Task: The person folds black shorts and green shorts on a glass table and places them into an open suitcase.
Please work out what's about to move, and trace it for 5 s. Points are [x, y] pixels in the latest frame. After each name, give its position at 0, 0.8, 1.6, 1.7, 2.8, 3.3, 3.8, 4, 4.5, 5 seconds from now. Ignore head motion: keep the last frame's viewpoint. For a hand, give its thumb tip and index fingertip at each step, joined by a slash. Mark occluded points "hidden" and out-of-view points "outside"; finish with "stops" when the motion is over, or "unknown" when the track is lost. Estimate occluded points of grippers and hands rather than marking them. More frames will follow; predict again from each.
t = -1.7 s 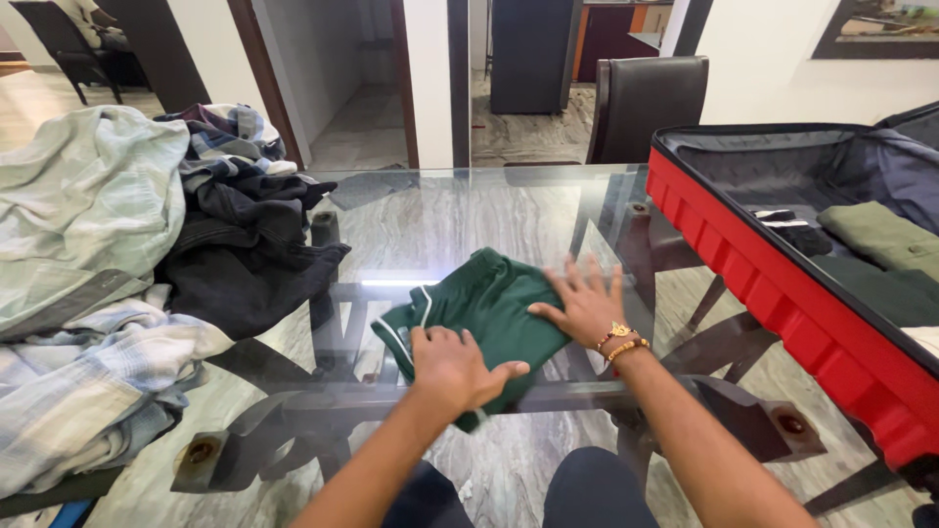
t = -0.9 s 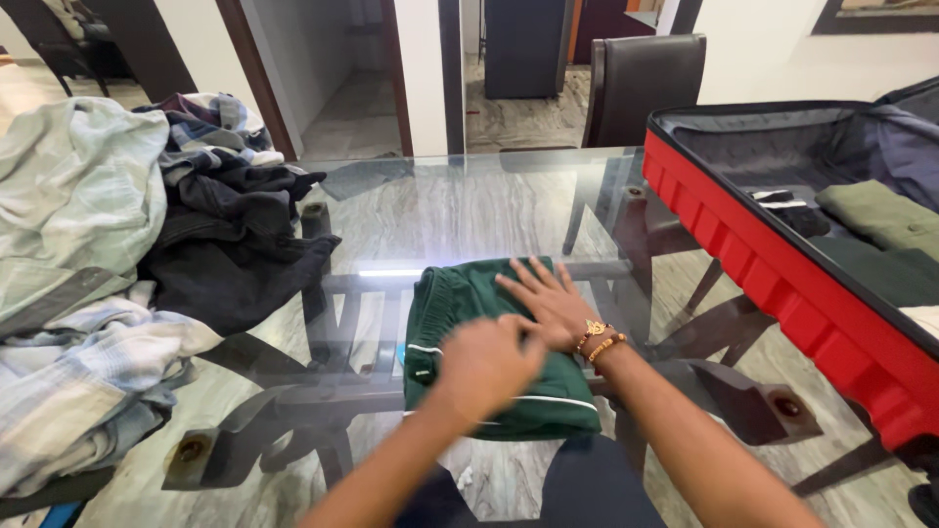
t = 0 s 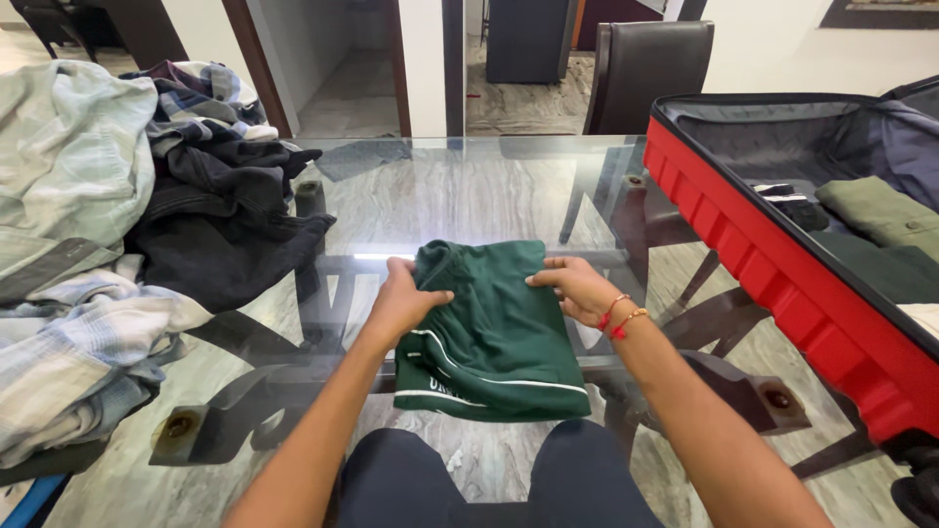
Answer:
green shorts with white trim: [489, 331] [485, 330] [490, 321] [491, 320] [489, 333] [493, 327] [493, 336] [478, 336] [475, 307] [487, 306]
left hand: [449, 293]/[410, 267] [434, 300]/[399, 316] [437, 291]/[432, 281] [435, 292]/[427, 293] [396, 314]/[410, 250] [410, 305]/[427, 285] [399, 277]/[414, 247] [462, 292]/[464, 259] [470, 297]/[464, 269] [448, 306]/[449, 274]
right hand: [530, 280]/[530, 270] [531, 285]/[520, 287] [536, 288]/[522, 276] [537, 292]/[520, 276] [561, 300]/[548, 296] [565, 293]/[546, 281] [553, 256]/[539, 249] [471, 317]/[470, 275] [474, 299]/[492, 265] [524, 308]/[528, 273]

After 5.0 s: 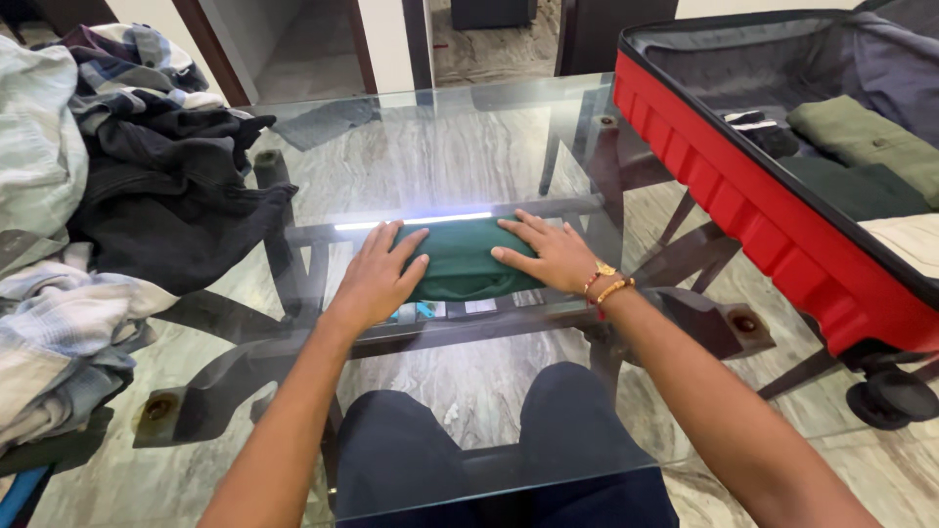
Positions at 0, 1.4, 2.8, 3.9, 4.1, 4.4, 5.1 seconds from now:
green shorts with white trim: [462, 260] [492, 273] [484, 250] [818, 223] [852, 189] [888, 13] [712, 145]
left hand: [422, 264]/[421, 231] [480, 257]/[477, 248] [412, 229]/[427, 220] [761, 177]/[756, 137] [792, 114]/[823, 55] outside [677, 132]/[719, 71]
right hand: [499, 258]/[502, 223] [504, 254]/[514, 248] [559, 276]/[543, 220] outside outside outside [751, 124]/[773, 120]

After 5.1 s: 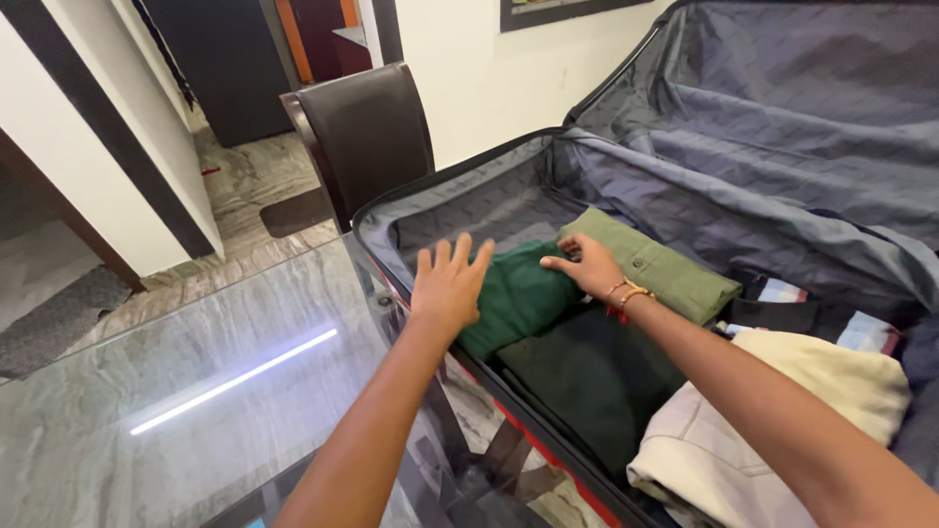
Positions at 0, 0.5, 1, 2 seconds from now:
left hand: [472, 309]/[488, 240] [490, 332]/[469, 305] [491, 325]/[496, 265] [484, 256]/[477, 248]
right hand: [544, 262]/[563, 246] [542, 298]/[548, 240] [561, 331]/[548, 261] [587, 334]/[560, 271]

